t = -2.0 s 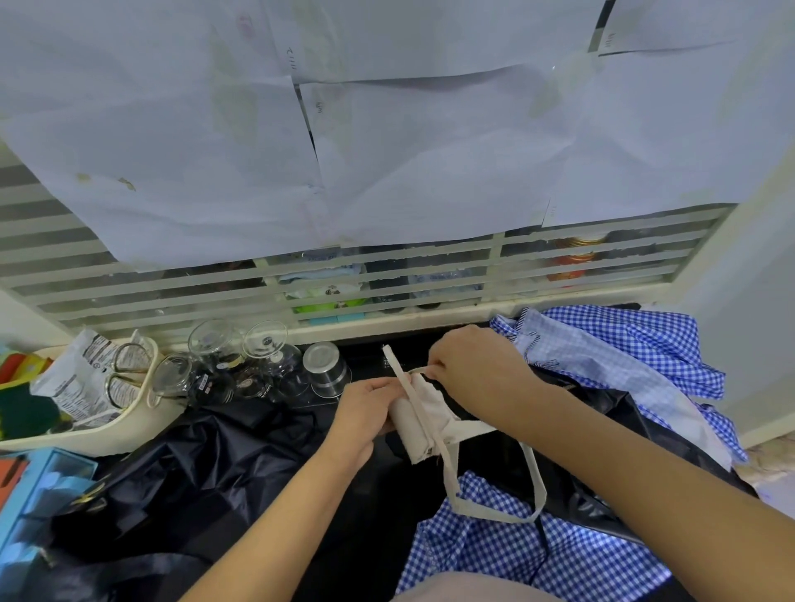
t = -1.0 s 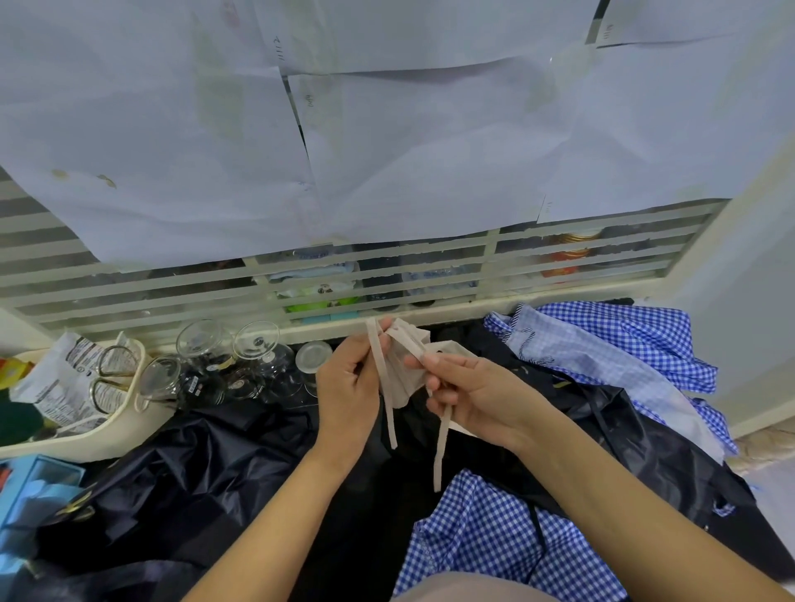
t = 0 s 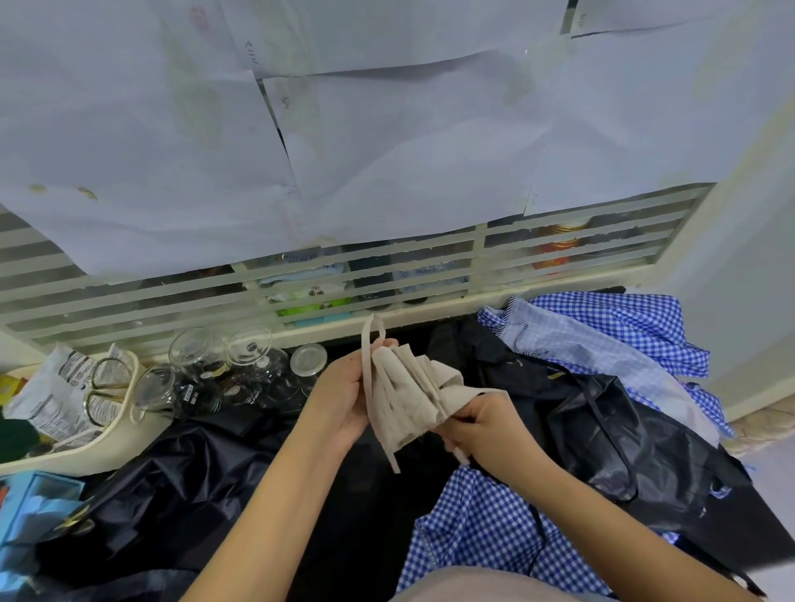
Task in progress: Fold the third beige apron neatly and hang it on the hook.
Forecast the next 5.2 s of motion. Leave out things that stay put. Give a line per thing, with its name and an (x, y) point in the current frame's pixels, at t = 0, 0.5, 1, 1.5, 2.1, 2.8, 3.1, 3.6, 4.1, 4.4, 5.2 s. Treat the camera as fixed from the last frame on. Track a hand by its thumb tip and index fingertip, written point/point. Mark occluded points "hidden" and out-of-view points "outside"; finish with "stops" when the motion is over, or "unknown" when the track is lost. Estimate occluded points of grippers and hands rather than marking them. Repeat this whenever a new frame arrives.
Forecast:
beige apron: (410, 395) (413, 405) (416, 417) (438, 450) (423, 401) (393, 429) (389, 436) (387, 444) (389, 444) (394, 456) (379, 462)
left hand: (387, 343)/(399, 350) (386, 379)/(410, 365) (394, 374)/(406, 377) (432, 394)/(446, 419) (479, 429)/(478, 430) (389, 451)/(394, 452) (376, 430)/(383, 439) (384, 387)/(391, 387) (369, 416)/(369, 406) (383, 440)/(383, 440) (380, 447)/(388, 439)
right hand: (428, 424)/(423, 434) (426, 417)/(414, 407) (456, 422)/(445, 439) (435, 382)/(426, 424) (443, 385)/(441, 395) (389, 419)/(395, 426) (398, 425)/(397, 427) (391, 429)/(388, 433) (389, 421)/(389, 427) (383, 433)/(386, 439) (366, 439)/(365, 439)

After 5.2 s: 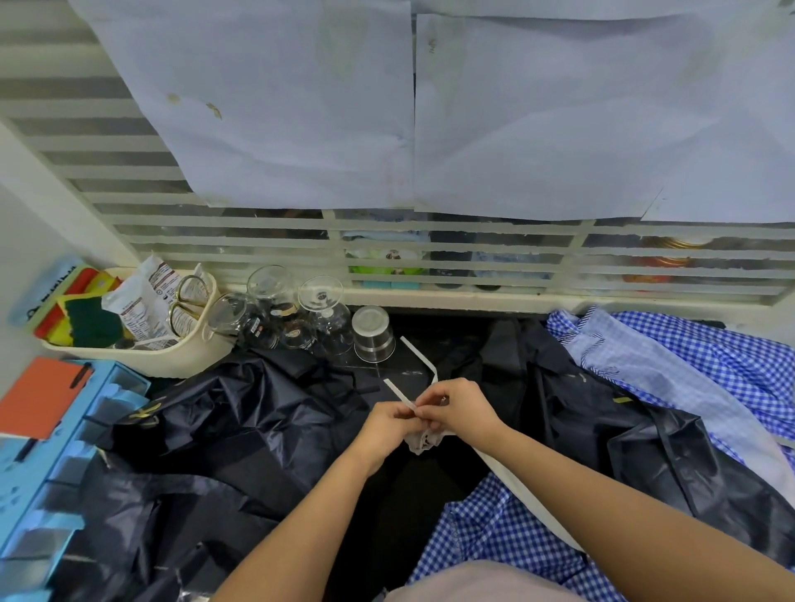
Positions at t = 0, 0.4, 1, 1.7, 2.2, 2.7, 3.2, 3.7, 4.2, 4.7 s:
beige apron: (425, 438) (432, 428) (435, 428) (431, 445) (426, 452) (422, 451) (417, 451) (412, 448) (422, 450) (420, 451)
left hand: (428, 424)/(438, 418) (424, 407)/(435, 413) (423, 408)/(432, 414) (423, 422)/(423, 416) (419, 430)/(413, 425) (406, 445)/(399, 451) (402, 443)/(397, 453) (384, 448)/(381, 458) (413, 424)/(416, 426) (429, 427)/(426, 441)
right hand: (416, 412)/(416, 412) (415, 402)/(422, 403) (415, 400)/(436, 412) (436, 423)/(429, 425) (425, 432)/(415, 431) (421, 427)/(434, 436) (442, 376)/(461, 395) (433, 443)/(435, 430) (451, 427)/(449, 422) (419, 402)/(409, 376)

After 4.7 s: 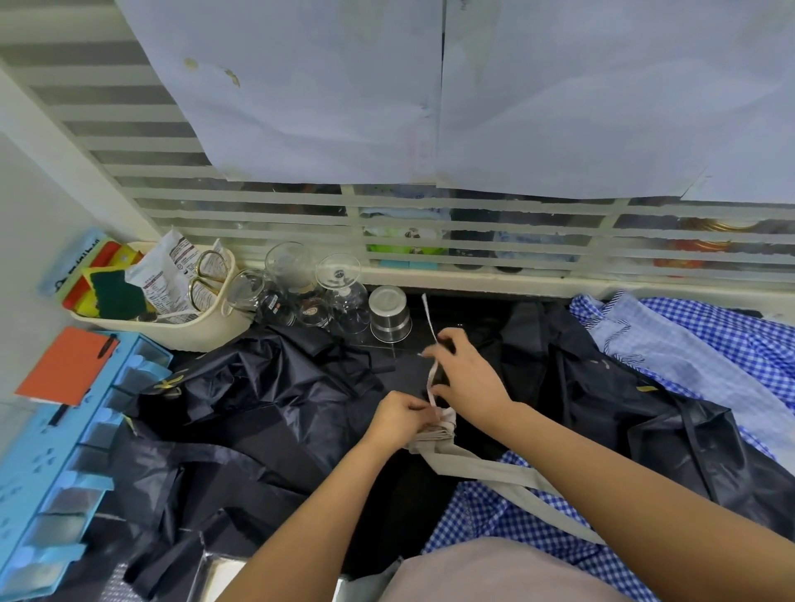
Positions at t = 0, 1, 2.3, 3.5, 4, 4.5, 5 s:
beige apron: (435, 432) (431, 439) (434, 432) (428, 440) (438, 433) (490, 353) (645, 159)
left hand: (444, 409)/(441, 422) (430, 428)/(427, 408) (428, 412)/(430, 401) (421, 432)/(409, 446) (407, 452)/(435, 404) (504, 354)/(499, 345) (638, 196)/(652, 160)
right hand: (435, 383)/(426, 358) (431, 416)/(429, 418) (436, 412)/(420, 413) (453, 422)/(448, 426) (461, 419)/(455, 409) (513, 359)/(513, 369) (794, 99)/outside

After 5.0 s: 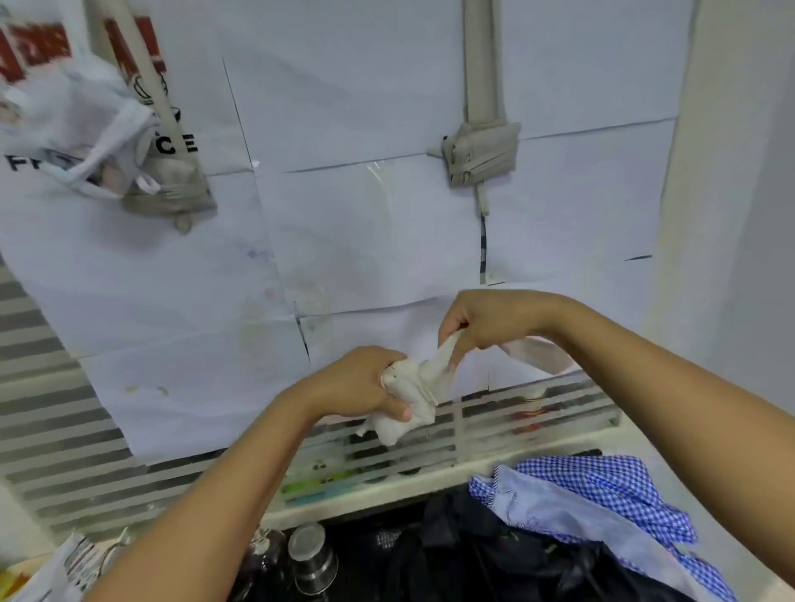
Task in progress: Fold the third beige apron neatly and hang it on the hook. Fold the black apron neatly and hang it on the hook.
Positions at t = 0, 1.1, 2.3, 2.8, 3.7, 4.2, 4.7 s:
beige apron: (406, 400) (458, 187) (470, 168) (487, 161) stops
black apron with yellow print: (515, 561) (515, 561) (515, 561) (515, 561) (490, 589) (496, 584) (406, 543)
left hand: (412, 418)/(410, 399) (468, 158)/(466, 133) (481, 154)/(469, 170) (436, 342)/(432, 352) outside (466, 582)/(448, 505) (399, 436)/(391, 474)
right hand: (444, 368)/(448, 370) outside outside (477, 282)/(499, 285) outside (496, 519)/(486, 527) (513, 378)/(502, 346)

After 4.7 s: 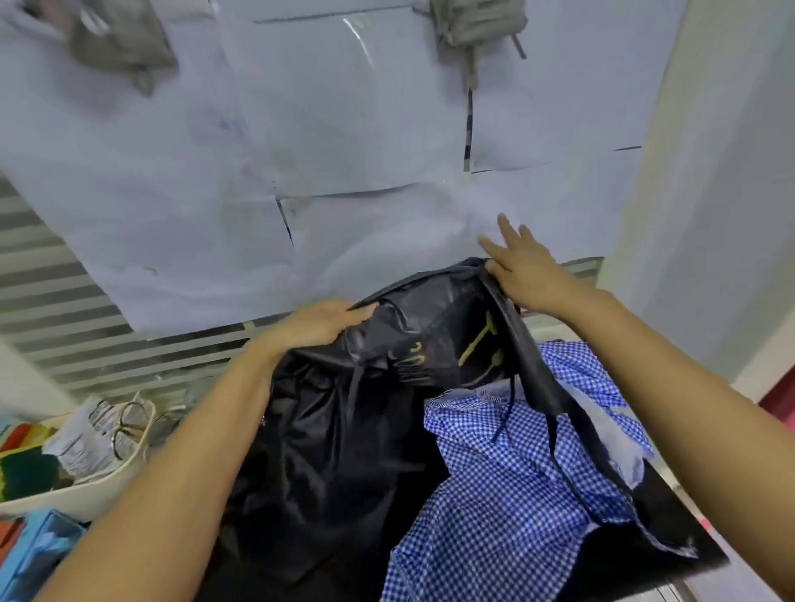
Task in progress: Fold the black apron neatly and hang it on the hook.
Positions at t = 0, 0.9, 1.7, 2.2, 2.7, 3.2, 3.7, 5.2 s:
black apron with yellow print: (379, 385) (354, 474) (375, 452) (307, 431) (407, 474) (426, 510) (412, 515) (451, 539)
left hand: (375, 303)/(368, 333) (302, 414)/(307, 406) (276, 394)/(272, 384) (208, 431)/(220, 411) (476, 449)/(500, 482) outside/(425, 541) outside/(367, 575) (267, 564)/(278, 541)
right hand: (484, 258)/(478, 230) (454, 402)/(449, 393) (595, 359)/(592, 358) (506, 257)/(485, 235) (552, 449)/(557, 467) (536, 523)/(522, 568) (512, 491)/(519, 456) (680, 588)/(669, 536)

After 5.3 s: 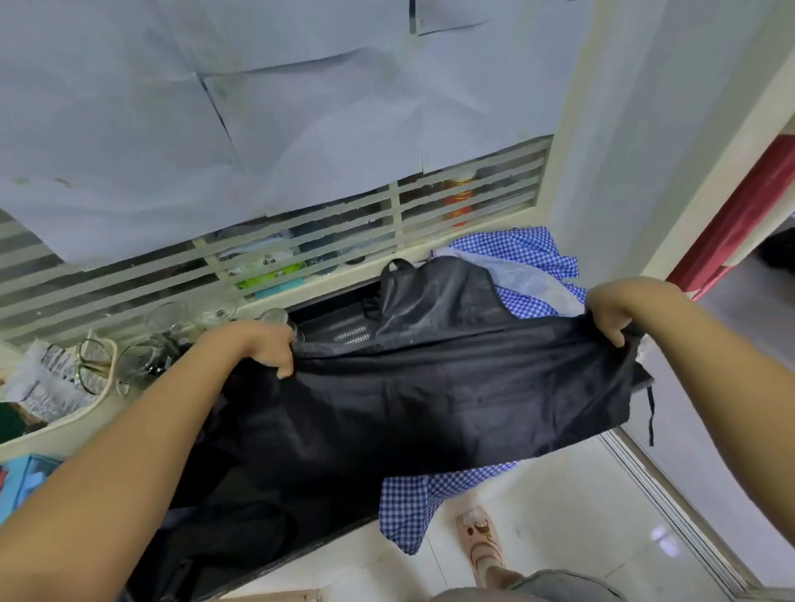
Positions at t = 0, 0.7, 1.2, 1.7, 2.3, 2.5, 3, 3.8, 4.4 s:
black apron with yellow print: (435, 379) (438, 328) (446, 336) (446, 345) (439, 338) (440, 346) (456, 339) (419, 393) (427, 392)
left hand: (283, 379)/(287, 368) (313, 254)/(307, 256) (358, 355)/(346, 366) (291, 431)/(283, 435) (297, 395)/(282, 409) (281, 455)/(289, 441) (254, 409)/(259, 398) (288, 402)/(288, 394) (366, 351)/(358, 322)
right hand: (620, 347)/(613, 325) (551, 237)/(557, 236) (466, 305)/(466, 293) (449, 411)/(457, 447) (501, 388)/(497, 387) (504, 392)/(500, 393) (508, 367)/(508, 363) (471, 379)/(459, 382) (469, 348)/(453, 302)

